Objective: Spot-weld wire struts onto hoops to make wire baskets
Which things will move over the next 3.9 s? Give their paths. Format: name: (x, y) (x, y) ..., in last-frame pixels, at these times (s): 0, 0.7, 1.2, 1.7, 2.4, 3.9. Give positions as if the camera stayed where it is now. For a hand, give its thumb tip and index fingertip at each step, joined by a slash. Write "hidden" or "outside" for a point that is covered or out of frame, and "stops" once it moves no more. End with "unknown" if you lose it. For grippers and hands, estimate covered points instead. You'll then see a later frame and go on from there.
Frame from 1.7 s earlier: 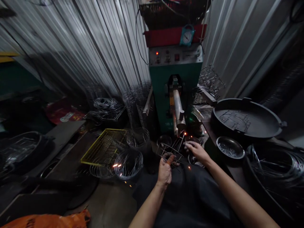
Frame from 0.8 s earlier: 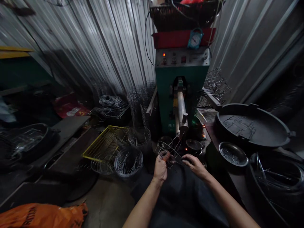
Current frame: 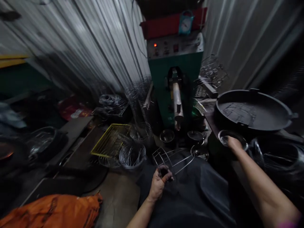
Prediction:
wire basket with arched handle: (171, 163) (169, 160) (172, 163) (170, 158) (170, 160) (171, 146)
left hand: (170, 174)/(167, 169) (164, 160)/(161, 158) (159, 162)/(158, 161) (171, 164)/(166, 161) (170, 163)/(167, 162) (174, 148)/(170, 147)

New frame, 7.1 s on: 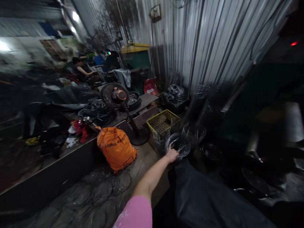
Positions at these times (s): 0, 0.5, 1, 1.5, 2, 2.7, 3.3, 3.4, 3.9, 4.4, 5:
round wire basket frame: hidden (177, 144) (212, 171) (257, 227) outside outside (241, 188) (236, 186) (237, 191) (237, 186) (240, 191)
curved wire handle strut: hidden hidden hidden hidden hidden hidden (303, 214) (279, 204) (252, 208) (254, 199) (258, 200)
left hand: (179, 159)/(180, 154) (176, 145)/(176, 146) (197, 153)/(198, 151) (220, 173)/(218, 168) outside/(250, 216) (254, 219)/(247, 204) (235, 166)/(244, 174) (235, 168)/(239, 171) (244, 189)/(239, 182) (246, 188)/(239, 176) (248, 195)/(240, 177)

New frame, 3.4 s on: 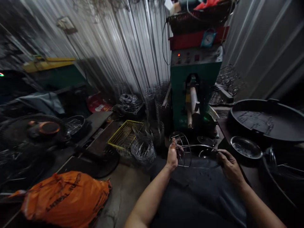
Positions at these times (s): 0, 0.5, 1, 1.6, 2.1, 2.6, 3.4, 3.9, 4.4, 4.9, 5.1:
round wire basket frame: (181, 151) (183, 153) (181, 150) (185, 152) (178, 141) (185, 138) (185, 135) (185, 135) (185, 135) (186, 135) (187, 137)
curved wire handle strut: (199, 146) (192, 158) (191, 152) (193, 151) (209, 132) (198, 134) (199, 130) (198, 129) (198, 129) (204, 129) (205, 131)
left hand: (175, 140)/(181, 140) (184, 150)/(183, 147) (184, 148)/(182, 143) (187, 152)/(184, 144) (181, 139)/(178, 137) (188, 136)/(185, 135) (189, 133)/(187, 132) stops
right hand: (219, 154)/(217, 153) (195, 158)/(195, 161) (195, 153)/(198, 154) (199, 149)/(200, 151) (216, 133)/(216, 133) (205, 133)/(204, 134) (205, 129)/(204, 130) (205, 128)/(204, 129) (205, 128)/(205, 130) (217, 128)/(215, 127) (219, 133)/(217, 131)

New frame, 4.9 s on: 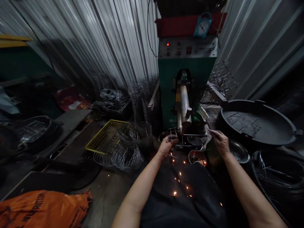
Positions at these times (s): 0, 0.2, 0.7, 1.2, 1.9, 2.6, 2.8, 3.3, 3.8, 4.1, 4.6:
round wire basket frame: (175, 143) (176, 146) (177, 144) (177, 143) (178, 145) (168, 175) (165, 184) (170, 181) (169, 175) (173, 156) (176, 149)
curved wire handle strut: (195, 136) (196, 138) (189, 136) (189, 134) (189, 135) (194, 161) (187, 168) (188, 168) (182, 167) (183, 153) (186, 147)
left hand: (178, 140)/(177, 138) (178, 139)/(176, 137) (178, 138)/(176, 137) (178, 135)/(176, 135) (179, 134)/(176, 134) (152, 170)/(165, 169) (167, 192)/(167, 174) (175, 197)/(171, 179) (173, 179)/(170, 169) (178, 159)/(173, 152) (181, 149)/(177, 144)
right hand: (209, 135)/(207, 133) (212, 141)/(209, 138) (192, 138)/(191, 139) (191, 135)/(191, 136) (192, 135)/(192, 134) (203, 152)/(204, 152) (200, 157)/(202, 151) (196, 163)/(194, 160) (188, 163)/(185, 162) (188, 149)/(188, 149) (188, 144)/(189, 144)

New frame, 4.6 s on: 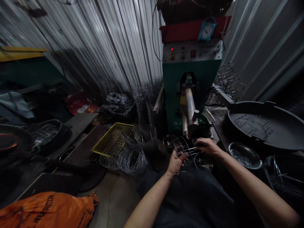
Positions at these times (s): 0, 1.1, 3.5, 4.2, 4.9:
round wire basket frame: (182, 153) (184, 146) (185, 151) (185, 148) (185, 145)
curved wire handle strut: (192, 150) (192, 141) (197, 139) (195, 139) (194, 135)
left hand: (187, 153)/(183, 147) (188, 146)/(184, 141) (185, 143)/(181, 142) (184, 143)/(179, 145) (183, 139)/(179, 141)
right hand: (195, 147)/(195, 147) (195, 138)/(193, 139) (203, 141)/(200, 137) (197, 140)/(201, 141) (196, 136)/(200, 137)

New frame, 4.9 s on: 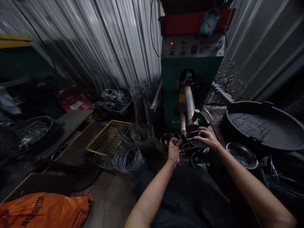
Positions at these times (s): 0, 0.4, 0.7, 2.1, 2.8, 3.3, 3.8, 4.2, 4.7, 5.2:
round wire basket frame: (183, 146) (184, 146) (184, 146) (178, 183) (182, 210) (179, 216) (178, 221) (184, 213) (187, 200) (189, 193)
curved wire handle strut: (193, 136) (193, 135) (193, 135) (194, 146) (190, 154) (180, 152) (180, 154) (185, 149) (187, 143) (187, 139)
left hand: (182, 139)/(177, 142) (183, 138)/(177, 140) (183, 137)/(177, 140) (159, 166)/(159, 174) (178, 160)/(181, 148) (169, 156)/(170, 152) (169, 158)/(171, 153) (176, 154)/(179, 148) (177, 148)/(183, 142) (178, 142)/(184, 138)
right hand: (195, 136)/(199, 138) (195, 135)/(200, 136) (194, 135)/(199, 137) (217, 159)/(213, 154) (201, 165)/(196, 155) (190, 159)/(188, 157) (191, 160)/(188, 158) (195, 154)/(191, 153) (195, 148)/(190, 144) (195, 143)/(191, 141)

